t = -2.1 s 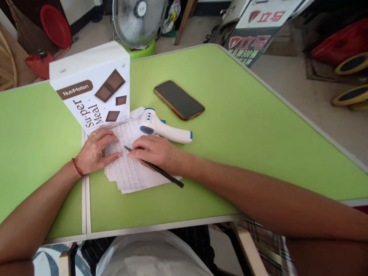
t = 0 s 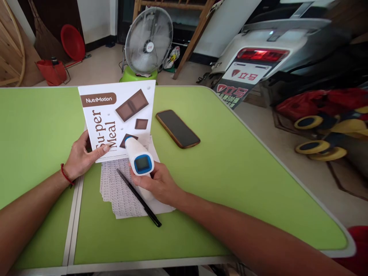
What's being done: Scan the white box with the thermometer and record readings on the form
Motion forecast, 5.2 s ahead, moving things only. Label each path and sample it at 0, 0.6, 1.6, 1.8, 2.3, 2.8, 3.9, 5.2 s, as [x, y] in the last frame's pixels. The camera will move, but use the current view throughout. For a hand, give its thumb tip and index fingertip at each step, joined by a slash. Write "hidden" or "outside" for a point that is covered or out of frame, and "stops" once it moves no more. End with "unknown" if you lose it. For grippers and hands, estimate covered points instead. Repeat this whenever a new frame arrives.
white NutriMotion box: [118, 120] [118, 120] [119, 120] [118, 121] [114, 111] [104, 109] [106, 104] [106, 104]
white and blue infrared thermometer: [140, 161] [141, 161] [140, 160] [140, 160] [141, 156] [150, 144] [160, 148] [160, 148]
black pen: [139, 198] [139, 198] [139, 198] [139, 198] [139, 198] [139, 198] [171, 177] [165, 180]
left hand: [110, 147]/[105, 134] [110, 147]/[105, 135] [111, 148]/[105, 135] [111, 147]/[104, 136] [107, 145]/[97, 133] [100, 138]/[91, 124] [118, 166]/[119, 160] [121, 171]/[118, 160]
right hand: [131, 179]/[131, 173] [131, 178]/[131, 174] [131, 178]/[134, 178] [131, 178]/[133, 176] [140, 172]/[135, 155] [156, 152]/[151, 140] [141, 164]/[141, 164] [135, 177]/[131, 180]

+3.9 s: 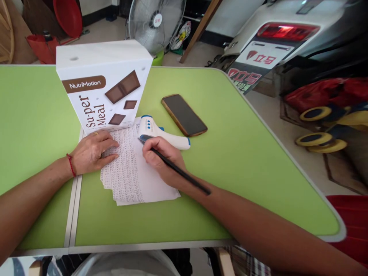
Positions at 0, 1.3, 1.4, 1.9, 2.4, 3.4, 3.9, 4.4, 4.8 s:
black pen: [174, 166] [167, 169] [165, 169] [167, 168] [168, 170] [173, 167] [175, 169] [166, 172] [168, 172]
right hand: [142, 153]/[142, 153] [135, 166]/[131, 168] [134, 167]/[130, 169] [136, 166]/[133, 168] [138, 164]/[133, 166] [140, 162]/[137, 165] [139, 166]/[138, 168] [135, 168]/[131, 170] [135, 167]/[131, 169]

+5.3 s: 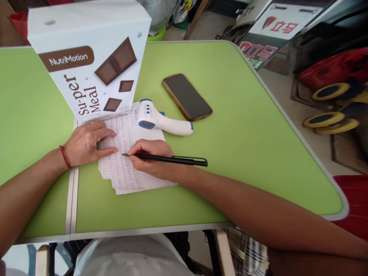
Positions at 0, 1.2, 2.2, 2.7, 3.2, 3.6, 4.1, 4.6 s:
black pen: [166, 159] [169, 157] [180, 155] [184, 163] [175, 168] [176, 167] [169, 166] [165, 170]
right hand: [133, 157]/[130, 159] [135, 155]/[132, 157] [139, 154]/[139, 157] [141, 156]/[140, 159] [139, 161]/[138, 164] [140, 161]/[138, 163] [138, 160]/[135, 163] [136, 161]/[133, 163]

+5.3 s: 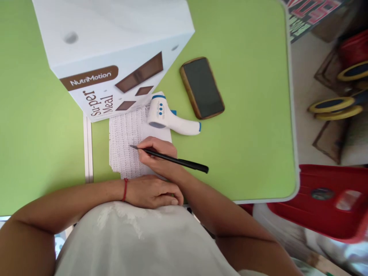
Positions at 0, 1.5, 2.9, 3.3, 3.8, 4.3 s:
black pen: [170, 158] [169, 160] [171, 161] [170, 162] [144, 157] [144, 157]
left hand: [179, 203]/[179, 208] [102, 128]/[95, 140] [120, 145]/[116, 144] stops
right hand: [140, 150]/[137, 152] [140, 150]/[138, 153] [144, 150]/[142, 154] [147, 147]/[141, 146] [158, 148]/[145, 141] [183, 104]/[202, 88]

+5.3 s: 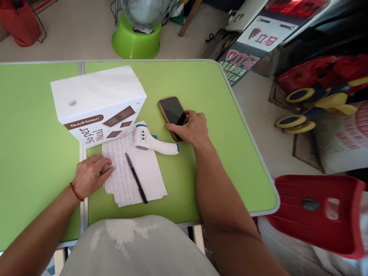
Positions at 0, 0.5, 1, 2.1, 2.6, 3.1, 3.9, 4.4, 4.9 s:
white NutriMotion box: [99, 106] [99, 106] [100, 107] [106, 123] [105, 123] [105, 123] [95, 111] [93, 109] [90, 108]
white and blue infrared thermometer: [154, 143] [154, 143] [151, 143] [128, 161] [127, 161] [128, 160] [148, 134] [154, 141] [154, 141]
left hand: [112, 166]/[110, 166] [111, 163]/[108, 165] [98, 146]/[81, 122] [100, 151]/[90, 139] [100, 152]/[91, 138] [100, 152]/[90, 138] [95, 144]/[78, 126] unknown
right hand: [166, 127]/[182, 115] [166, 127]/[182, 115] [151, 152]/[154, 136] [126, 180]/[126, 173] [126, 180]/[127, 175] [126, 180]/[127, 174] [146, 143]/[151, 134] unknown

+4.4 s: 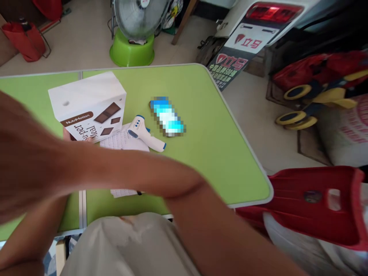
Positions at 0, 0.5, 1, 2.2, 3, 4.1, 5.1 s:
black pen: [139, 192] [139, 192] [136, 177] [159, 175] [151, 177] stops

